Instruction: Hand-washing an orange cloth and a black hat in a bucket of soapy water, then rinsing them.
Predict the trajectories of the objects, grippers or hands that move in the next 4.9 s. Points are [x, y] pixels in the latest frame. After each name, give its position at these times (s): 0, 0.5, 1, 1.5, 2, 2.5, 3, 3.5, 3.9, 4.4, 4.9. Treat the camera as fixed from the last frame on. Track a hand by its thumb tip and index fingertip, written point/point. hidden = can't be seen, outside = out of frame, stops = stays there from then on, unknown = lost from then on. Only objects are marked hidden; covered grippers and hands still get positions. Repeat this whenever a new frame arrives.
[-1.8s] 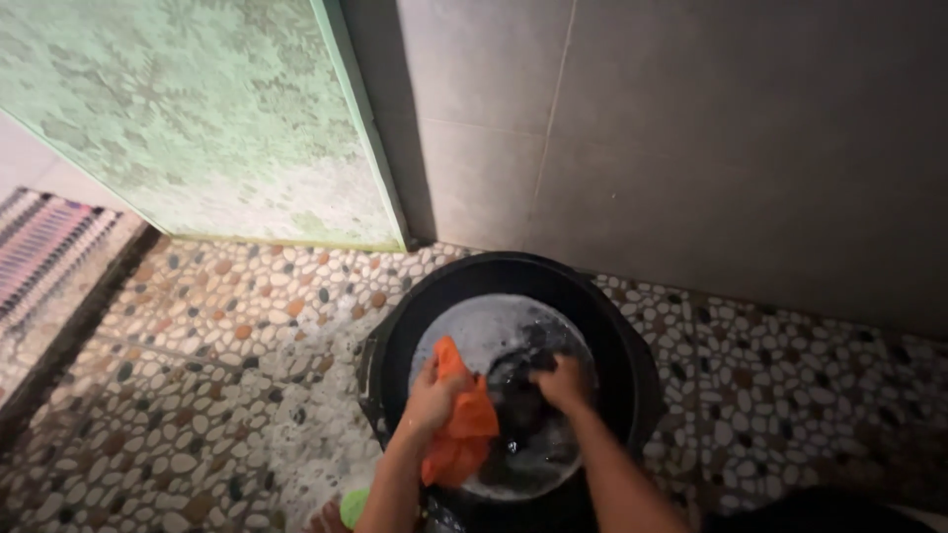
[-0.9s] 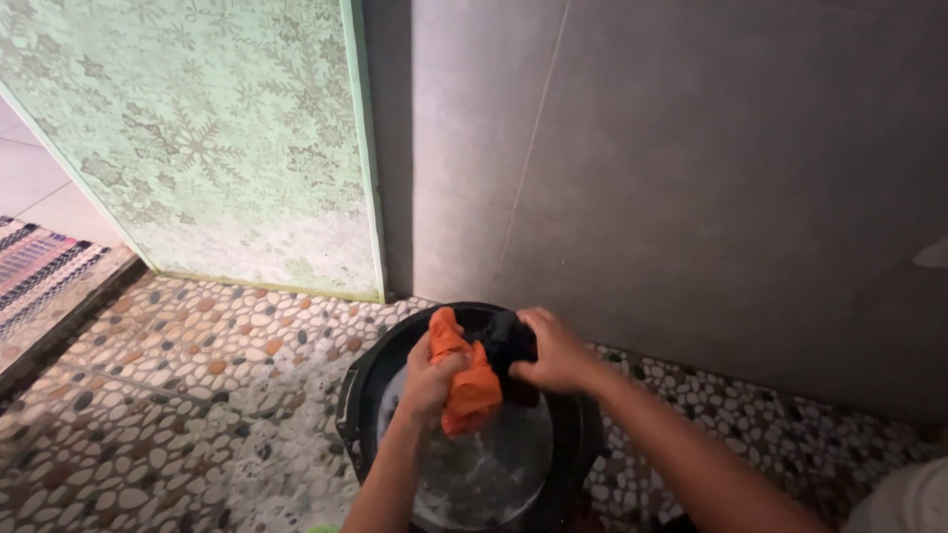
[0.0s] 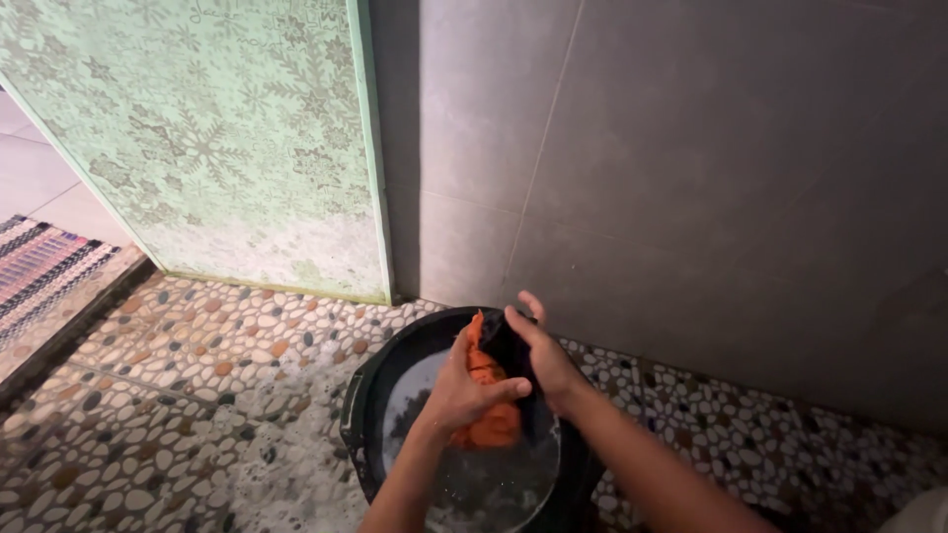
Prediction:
orange cloth: [487, 394] [478, 419] [418, 395] [480, 404] [452, 399] [446, 391] [448, 375] [456, 427] [496, 450] [469, 451] [392, 416]
black hat: [508, 352] [513, 414] [492, 364] [500, 377] [481, 397] [481, 403] [489, 353] [478, 334] [497, 336] [498, 340] [447, 310]
left hand: [528, 383]/[483, 316] [495, 362]/[489, 348] [505, 369]/[482, 358] [508, 382]/[453, 322] [469, 370]/[465, 349] [485, 372]/[465, 347] [473, 354]/[442, 316] [453, 356]/[455, 345] [502, 373]/[475, 336] [491, 361]/[476, 390] [408, 318]/[403, 317]
right hand: [517, 309]/[514, 298] [483, 363]/[475, 323] [493, 305]/[506, 338] [486, 318]/[495, 316] [497, 369]/[471, 325] [499, 359]/[505, 362] [505, 340]/[507, 319] [530, 389]/[513, 328] [492, 324]/[503, 329] [494, 328]/[510, 336] [538, 358]/[574, 319]

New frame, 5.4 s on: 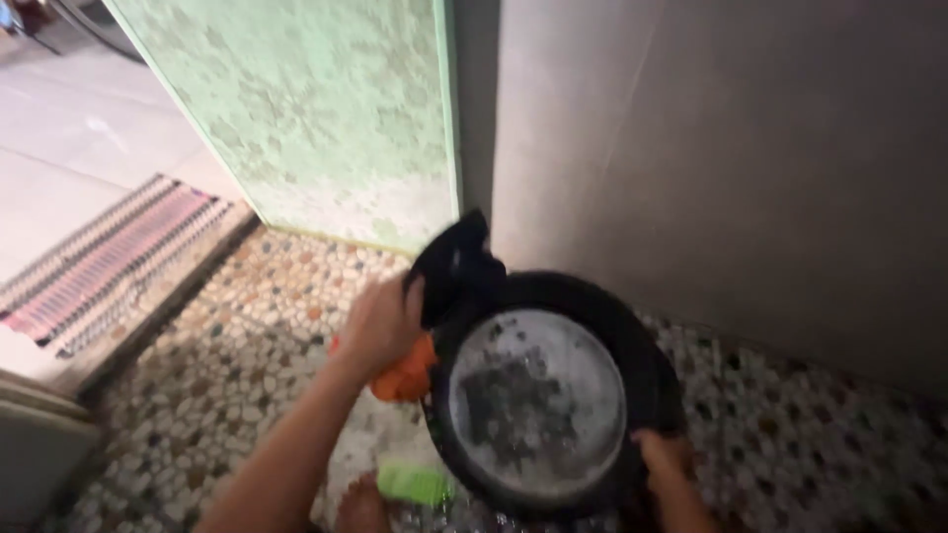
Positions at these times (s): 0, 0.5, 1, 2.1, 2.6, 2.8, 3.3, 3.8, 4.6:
orange cloth: [403, 373] [394, 377] [386, 377] [384, 381] [385, 382] [386, 383] [388, 382] [375, 402] [355, 420]
black hat: [455, 269] [450, 279] [448, 277] [451, 283] [456, 286] [457, 287] [463, 293] [468, 329] [456, 364]
black plastic wash basin: [548, 394] [567, 385] [571, 358] [541, 355] [530, 358] [536, 355] [548, 345] [536, 324] [514, 283]
left hand: [418, 284]/[413, 291] [412, 289]/[410, 295] [409, 287]/[407, 297] [409, 294]/[404, 303] [410, 296]/[405, 305] [412, 297]/[406, 306] [418, 297]/[414, 306] [426, 327]/[424, 326] [416, 351]/[410, 351]
right hand: [635, 436]/[685, 444] [669, 381]/[718, 375] [669, 342]/[700, 338] [621, 326]/[644, 317] [605, 328]/[622, 324] [604, 325]/[621, 322] [613, 325]/[624, 345] [595, 335]/[607, 361] [574, 351]/[582, 366]

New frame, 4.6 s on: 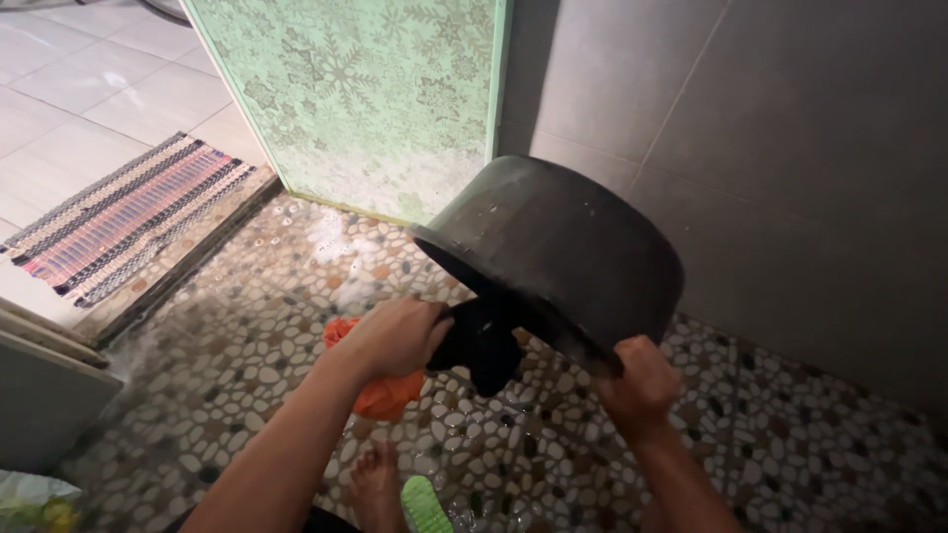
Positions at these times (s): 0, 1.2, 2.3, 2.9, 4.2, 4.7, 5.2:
orange cloth: [382, 388] [412, 361] [499, 342] outside stops
black hat: [480, 343] [502, 277] [568, 301] outside stops
black plastic wash basin: [555, 266] [550, 335] [529, 369] [529, 369] [322, 289] [14, 429] outside
left hand: [447, 326]/[439, 325] [450, 279]/[448, 274] [512, 307]/[483, 298] [444, 391]/[398, 359] [178, 338]/[131, 322] outside outside
right hand: [608, 342]/[614, 358] [629, 382]/[665, 373] [582, 326]/[610, 316] [614, 409]/[663, 422] [458, 273]/[467, 234] [230, 309]/[232, 261] outside

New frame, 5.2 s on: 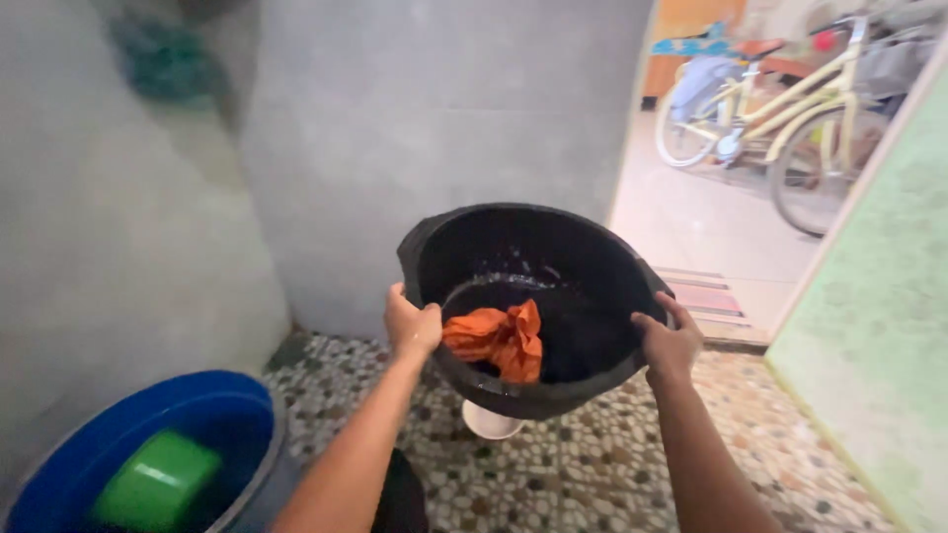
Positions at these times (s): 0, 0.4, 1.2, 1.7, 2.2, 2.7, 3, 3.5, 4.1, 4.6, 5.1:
black plastic wash basin: [533, 311] [429, 315] [425, 431] outside outside outside outside outside outside stops
green plastic water dipper: [157, 481] [157, 481] [157, 481] [157, 481] [157, 481] [157, 481] [157, 481] [157, 481] [157, 481] [157, 481] [142, 519]
left hand: [427, 303]/[405, 284] [321, 334]/[292, 316] [350, 515]/[293, 517] outside outside outside outside outside outside outside outside
right hand: [635, 318]/[655, 298] [528, 308]/[545, 285] [512, 380]/[516, 362] [507, 490]/[527, 459] outside/[372, 520] [479, 508]/[499, 458] [489, 527]/[496, 497] outside outside [133, 466]/[108, 427] [193, 474]/[159, 425]

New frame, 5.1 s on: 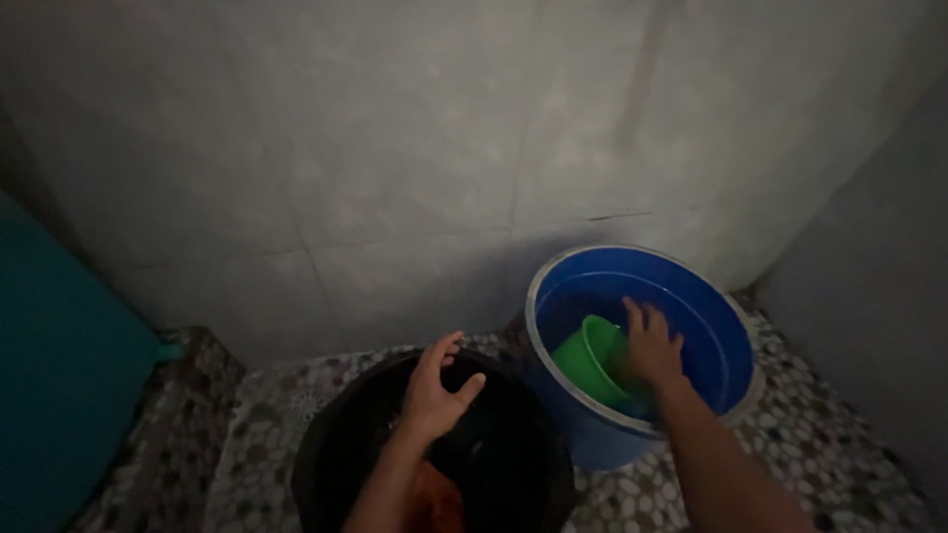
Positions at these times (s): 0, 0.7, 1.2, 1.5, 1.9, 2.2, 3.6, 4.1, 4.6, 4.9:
green plastic water dipper: [592, 360] [603, 376] [606, 348] [606, 301] [502, 334] [486, 361] [625, 252] [661, 368] [605, 323] [599, 305]
left hand: [479, 378]/[458, 332] [468, 373]/[443, 334] [466, 366]/[440, 330] [461, 359]/[434, 324] [427, 348]/[412, 328] [431, 361]/[420, 347] [440, 384]/[422, 365] [440, 386]/[417, 362] [443, 376]/[419, 351] [440, 374]/[419, 349]
right hand: [614, 354]/[630, 304] [624, 360]/[632, 364] [642, 358]/[640, 374] [648, 303]/[642, 321] [547, 336]/[550, 342] [527, 372]/[539, 348] [649, 303]/[661, 270] [667, 371]/[673, 364] [645, 337]/[636, 351] [632, 322]/[651, 319]

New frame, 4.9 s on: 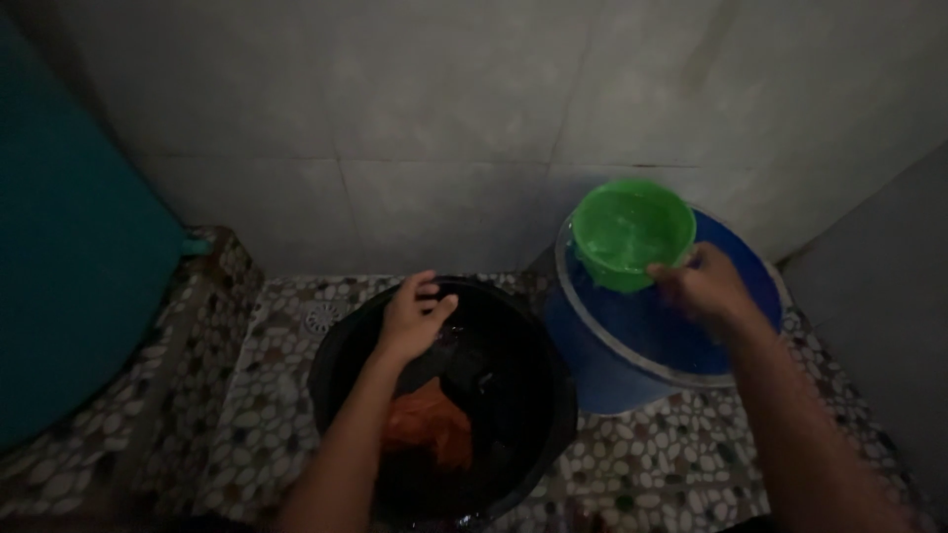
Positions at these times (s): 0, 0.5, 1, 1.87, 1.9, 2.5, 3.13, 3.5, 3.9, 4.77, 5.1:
orange cloth: [430, 423] [430, 423] [430, 423] [430, 423] [430, 423] [414, 424] [424, 406] [448, 429] [425, 421] [424, 383] [428, 386]
green plastic water dipper: [633, 234] [606, 241] [569, 246] [672, 319] [669, 332] [563, 303] stops
left hand: [452, 298]/[432, 273] [453, 302]/[434, 276] [450, 302]/[429, 277] [460, 404]/[448, 378] [462, 421]/[453, 393] [459, 414]/[452, 393] [381, 429]/[379, 411] [369, 488]/[371, 470] [446, 439]/[447, 430] [458, 411]/[457, 400] [453, 403]/[455, 400]
right hand: [651, 267]/[671, 267] [639, 281]/[677, 260] [622, 292]/[633, 253] [689, 346]/[732, 317] [687, 352]/[733, 325] [473, 448]/[485, 403] [466, 474]/[481, 439] [456, 477]/[470, 442] [440, 470]/[454, 447] [456, 414]/[460, 410] [457, 423]/[460, 422]

